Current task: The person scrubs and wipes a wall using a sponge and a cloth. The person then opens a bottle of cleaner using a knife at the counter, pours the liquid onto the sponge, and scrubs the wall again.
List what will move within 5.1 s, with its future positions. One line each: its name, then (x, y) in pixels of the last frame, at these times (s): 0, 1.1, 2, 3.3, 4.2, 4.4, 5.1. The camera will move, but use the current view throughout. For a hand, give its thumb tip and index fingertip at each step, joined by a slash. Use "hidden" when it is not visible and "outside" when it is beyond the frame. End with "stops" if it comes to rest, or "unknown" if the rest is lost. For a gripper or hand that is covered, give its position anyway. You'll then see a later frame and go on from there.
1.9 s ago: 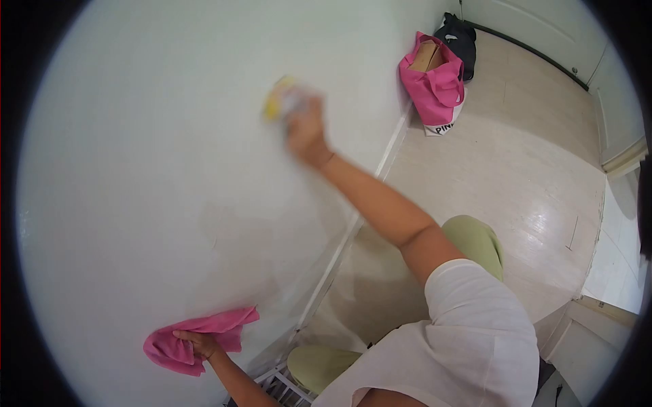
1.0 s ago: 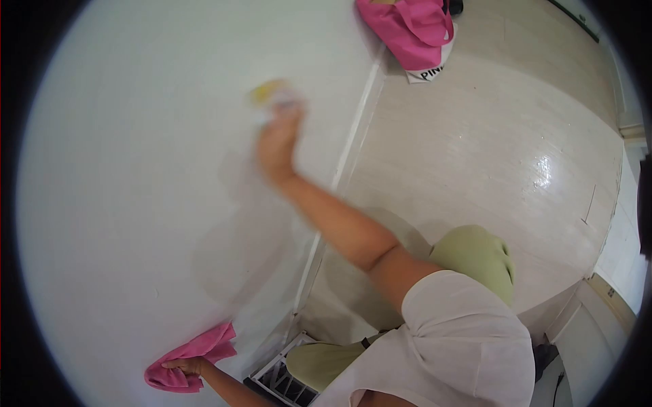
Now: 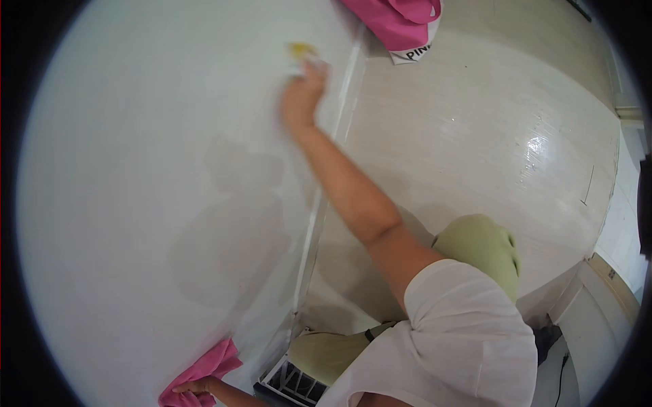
yellow and green sponge: (302, 53) (372, 13) (473, 4) hidden hidden hidden hidden
pink cloth: (202, 374) (131, 218) (261, 58) hidden hidden hidden hidden
left hand: (170, 381)/(166, 382) (148, 184)/(126, 170) (267, 57)/(266, 48) unknown
right hand: (302, 75)/(302, 61) (393, 10)/outside (511, 15)/outside unknown

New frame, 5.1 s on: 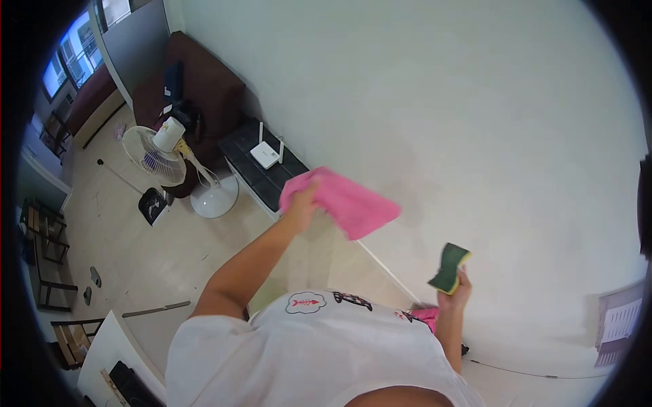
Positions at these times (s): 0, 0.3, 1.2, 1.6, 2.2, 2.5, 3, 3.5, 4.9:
yellow and green sponge: (449, 269) (322, 227) (151, 178) (161, 175) (144, 138) (107, 161) (67, 206) (55, 195) (82, 128)
pink cloth: (341, 201) (222, 226) (158, 170) (177, 170) (166, 136) (120, 143) (72, 189) (63, 184) (86, 124)
left hand: (317, 178)/(326, 179) (212, 196)/(230, 199) (137, 169)/(155, 168) (148, 163)/(163, 165) (136, 129)/(149, 131) (99, 155)/(110, 153) (62, 201)/(69, 197) (51, 192)/(56, 191) (81, 125)/(83, 128)
right hand: (458, 266)/(459, 252) (327, 222)/(326, 207) (297, 72)/(299, 53) (298, 69)/(303, 51) (175, 125)/(173, 137) (116, 126)/(115, 134) (67, 176)/(68, 184) (65, 170)/(67, 177) (115, 116)/(116, 112)

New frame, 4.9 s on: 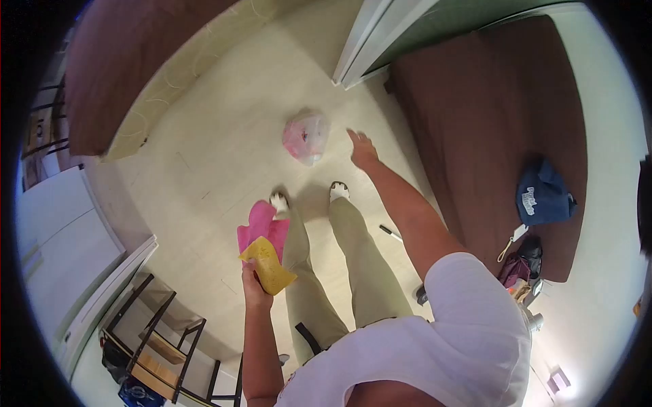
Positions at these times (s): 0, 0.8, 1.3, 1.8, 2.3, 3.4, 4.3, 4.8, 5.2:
yellow and green sponge: (268, 266) (245, 261) (319, 314) (492, 321) (545, 264) (553, 162) (553, 198) (554, 270) (515, 388)
pink cloth: (262, 227) (254, 223) (351, 270) (478, 311) (521, 269) (521, 157) (534, 200) (535, 276) (503, 387)
translucent plastic bag: (306, 136) (325, 153) (458, 302) (478, 369) (513, 327) (493, 168) (519, 172) stops
white cleaner bottle: hidden hidden hidden hidden hidden hidden (560, 222) (528, 354) outside
red bottle cap: hidden hidden hidden hidden hidden hidden (570, 239) (540, 366) outside
left hand: (252, 258)/(259, 245) (230, 248)/(241, 237) (331, 326)/(360, 294) (516, 329)/(512, 312) (569, 268)/(561, 253) (567, 150)/(550, 144) (569, 194)/(559, 198) (571, 272)/(561, 272) (526, 392)/(518, 392)
right hand: (357, 150)/(349, 128) (321, 179)/(328, 180) (452, 340)/(449, 338) (492, 375)/(484, 374) (530, 323)/(522, 324) (510, 172)/(505, 173) (571, 236)/(572, 236) (543, 363)/(542, 365) outside

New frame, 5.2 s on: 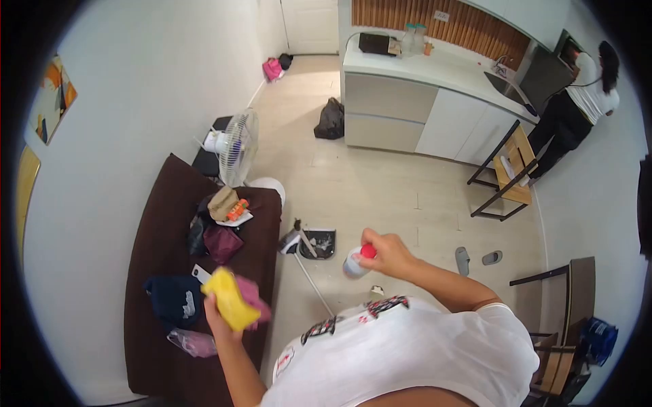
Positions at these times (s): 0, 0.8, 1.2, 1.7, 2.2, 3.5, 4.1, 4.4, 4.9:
yellow and green sponge: (230, 299) (399, 57) (410, 40) (410, 63) stops
pink cloth: (252, 300) (393, 77) (418, 52) (414, 73) stops
white cleaner bottle: (358, 261) (437, 109) (445, 70) (439, 57) stops
red bottle cap: (368, 250) (451, 94) (453, 57) (445, 47) stops
left hand: (210, 291)/(226, 277) (395, 44)/(399, 49) (406, 31)/(410, 33) (409, 56)/(408, 60) (380, 67)/(377, 73) (392, 101)/(386, 94) (391, 94)/(385, 89) (385, 96)/(381, 94) (382, 96)/(379, 95)
right hand: (355, 258)/(365, 244) (443, 95)/(451, 96) (448, 57)/(454, 58) (440, 48)/(444, 48) (424, 81)/(422, 79) (424, 95)/(418, 99) (426, 112)/(417, 112) (424, 97)/(422, 100) (407, 102)/(406, 101)

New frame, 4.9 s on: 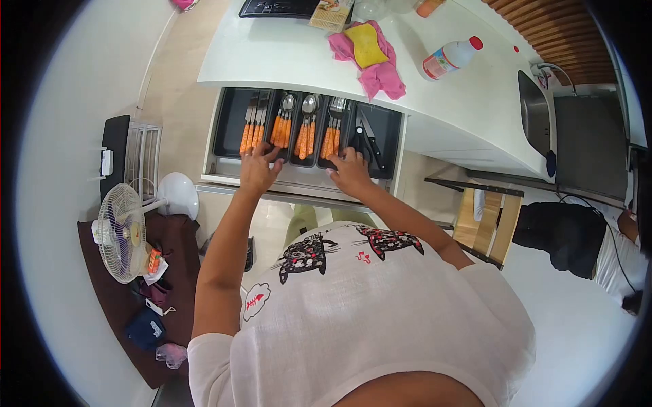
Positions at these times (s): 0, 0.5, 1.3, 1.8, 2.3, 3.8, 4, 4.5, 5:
white cleaner bottle: (449, 58) (449, 58) (449, 58) (451, 58) (462, 58) (505, 55) (507, 56) (545, 62) (545, 62)
red bottle cap: (476, 43) (476, 43) (476, 43) (477, 42) hidden (481, 44) (474, 48) (485, 59) (484, 72)
orange-handled table knife: (247, 128) (247, 128) (247, 128) (237, 144) (463, 39) (495, 21) (496, 22) (497, 35) (572, 76)
left hand: (279, 158)/(276, 146) (277, 166)/(264, 172) (243, 148)/(236, 135) (236, 148)/(228, 138) (456, 68)/(426, 35) (465, 65)/(448, 37) (464, 64)/(448, 39) (460, 70)/(429, 25) (523, 57)/(509, 43)
right hand: (331, 169)/(333, 157) (327, 182)/(334, 177) (357, 194)/(363, 189) (478, 37)/(494, 52) (468, 32)/(473, 40) (485, 46)/(480, 43) (480, 48)/(470, 42) (483, 61)/(484, 53) (527, 85)/(538, 67)

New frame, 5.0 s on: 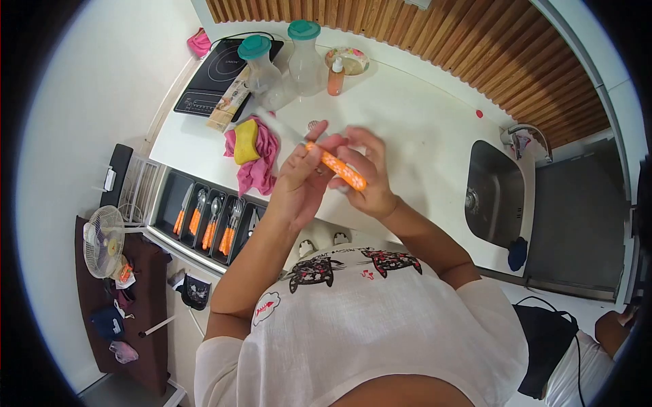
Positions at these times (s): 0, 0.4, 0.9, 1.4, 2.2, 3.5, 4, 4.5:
white cleaner bottle: (314, 130) (314, 130) (313, 147) stops
orange-handled table knife: (314, 151) (384, 90) (332, 90) (324, 91) (322, 91) (294, 110) (184, 241) (178, 203)
left hand: (309, 141)/(319, 122) (323, 146)/(301, 122) (323, 139)/(311, 120) (322, 140)/(310, 121) (322, 139)/(308, 120) (298, 147)/(285, 135) (181, 229)/(184, 221) (177, 209)/(176, 200)
right hand: (331, 179)/(338, 146) (453, 44)/(413, 61) (390, 31)/(364, 63) (349, 31)/(339, 66) (360, 23)/(353, 66) (345, 112)/(346, 132) (220, 268)/(205, 262) (333, 215)/(330, 207)

